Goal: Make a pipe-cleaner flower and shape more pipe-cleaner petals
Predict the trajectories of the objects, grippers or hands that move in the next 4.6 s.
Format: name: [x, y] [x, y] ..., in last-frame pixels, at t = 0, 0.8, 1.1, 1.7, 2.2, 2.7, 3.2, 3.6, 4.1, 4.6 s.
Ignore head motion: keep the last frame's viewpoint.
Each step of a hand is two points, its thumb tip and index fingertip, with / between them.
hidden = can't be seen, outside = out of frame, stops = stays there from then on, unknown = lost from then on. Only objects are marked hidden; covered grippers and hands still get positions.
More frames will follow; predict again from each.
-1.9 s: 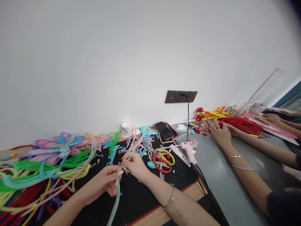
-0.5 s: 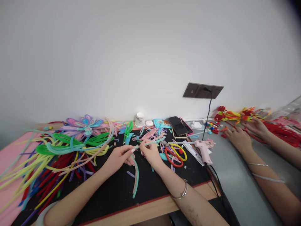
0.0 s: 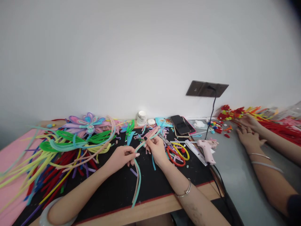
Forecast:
pink and mint pipe-cleaner bundle: [136, 151] [135, 146] [133, 143] [135, 155] [138, 165] [138, 160] [138, 158] [138, 159] [137, 151] [138, 151]
left hand: [139, 153]/[135, 159] [133, 144]/[132, 145] [131, 140]/[131, 139] [134, 148]/[136, 150] [138, 156]/[139, 158] [136, 150]/[138, 152] [135, 149]/[134, 152] [134, 148]/[133, 152] [135, 147]/[136, 147] [135, 148]/[135, 148]
right hand: [146, 137]/[147, 140] [149, 136]/[152, 140] [149, 136]/[153, 140] [156, 156]/[147, 156] [141, 159]/[140, 166] [137, 155]/[136, 161] [138, 152]/[139, 159] [136, 157]/[136, 162] [141, 153]/[142, 158] [141, 152]/[145, 159]

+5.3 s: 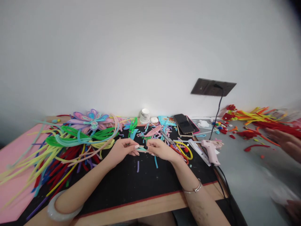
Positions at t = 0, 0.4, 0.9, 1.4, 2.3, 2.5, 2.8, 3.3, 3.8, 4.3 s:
pink and mint pipe-cleaner bundle: [142, 149] [144, 149] [145, 151] [145, 150] [141, 148] [142, 147] [142, 147] [141, 145] [136, 147] [136, 149]
left hand: [139, 146]/[138, 148] [138, 148]/[141, 147] [140, 153]/[146, 148] [139, 151]/[142, 152] [137, 147]/[139, 151] [137, 148]/[141, 146] [137, 149]/[142, 146] [138, 144]/[140, 141] [133, 137]/[136, 145] [139, 143]/[140, 151]
right hand: [147, 148]/[151, 152] [148, 147]/[153, 153] [148, 147]/[155, 152] [147, 148]/[151, 155] [147, 148]/[146, 155] [147, 147]/[146, 154] [147, 147]/[146, 154] [145, 146]/[145, 152] [140, 152]/[142, 160] [139, 152]/[140, 160]

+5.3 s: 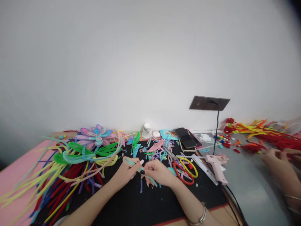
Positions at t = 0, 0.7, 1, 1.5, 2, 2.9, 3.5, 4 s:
pink and mint pipe-cleaner bundle: [139, 168] [139, 165] [140, 160] [140, 169] [143, 174] [132, 173] [131, 177] [132, 178]
light blue pipe cleaner: hidden hidden hidden hidden hidden [167, 144] [186, 141] [180, 173]
left hand: [143, 161]/[137, 171] [139, 157]/[137, 169] [136, 152]/[134, 162] [137, 154]/[136, 163] [141, 160]/[142, 168] [138, 155]/[137, 163] [139, 156]/[138, 164] [141, 158]/[142, 160]
right hand: [142, 173]/[145, 178] [144, 168]/[148, 176] [147, 164]/[148, 171] [142, 172]/[145, 179] [143, 173]/[147, 183] [165, 151]/[160, 150] [180, 140]/[181, 139] [163, 155]/[163, 159]

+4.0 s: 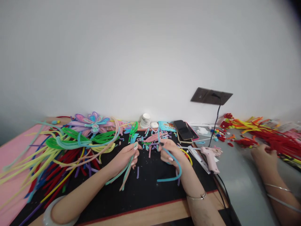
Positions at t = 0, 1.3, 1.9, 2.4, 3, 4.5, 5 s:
pink and mint pipe-cleaner bundle: [129, 165] [123, 173] [122, 176] [121, 177] [122, 172] [124, 166] [126, 172]
light blue pipe cleaner: [177, 163] [164, 164] [150, 166] [163, 159] [150, 157] [161, 136] [143, 159]
left hand: [139, 147]/[140, 149] [137, 150]/[139, 137] [140, 154]/[147, 147] [143, 155]/[149, 151] [138, 147]/[140, 145] [137, 146]/[138, 148] [140, 147]/[140, 150]
right hand: [162, 145]/[161, 149] [148, 161]/[148, 161] [144, 151]/[145, 154] [148, 145]/[144, 145] [149, 149]/[143, 151] [154, 146]/[154, 154] [139, 162]/[140, 175]

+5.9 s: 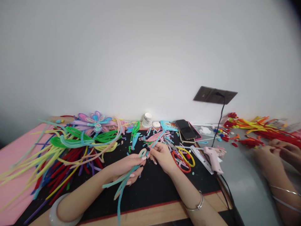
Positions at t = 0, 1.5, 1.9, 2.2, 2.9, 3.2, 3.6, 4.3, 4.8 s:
light blue pipe cleaner: [143, 158] [151, 150] [151, 155] [148, 161] [133, 170] [133, 171] [129, 173] [129, 174] [133, 172]
right hand: [149, 147]/[149, 151] [152, 149]/[153, 151] [150, 155]/[150, 160] [151, 153]/[147, 156] [145, 156]/[148, 156] [145, 159]/[148, 157] [145, 163]/[149, 161] [146, 159]/[148, 154] [145, 154]/[150, 153]

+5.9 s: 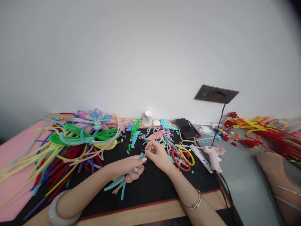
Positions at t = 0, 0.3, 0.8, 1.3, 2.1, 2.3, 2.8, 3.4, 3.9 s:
pink and mint pipe-cleaner bundle: [131, 171] [132, 171] [141, 157] [155, 147] [133, 155] [133, 154] [131, 153] [131, 153] [129, 150]
light blue pipe cleaner: [132, 171] [133, 171] [142, 157] [155, 147] [134, 153] [134, 152] [132, 151] [132, 151] [130, 148]
scissors with red and yellow handles: [180, 155] [180, 155] [180, 155] [180, 155] [179, 155] [179, 155] [181, 152] [186, 147] [165, 157]
left hand: [148, 158]/[143, 165] [148, 159]/[145, 165] [146, 151]/[144, 159] [144, 151]/[143, 166] [143, 145]/[140, 153] [142, 144]/[139, 152] [141, 143]/[138, 150] [139, 142]/[138, 149] [136, 139]/[136, 145]
right hand: [144, 152]/[147, 150] [145, 152]/[147, 154] [155, 140]/[156, 145] [171, 133]/[172, 136] [186, 156]/[185, 150] [187, 163]/[184, 155] [188, 156]/[190, 155] [188, 153]/[187, 152] [167, 148]/[161, 164]

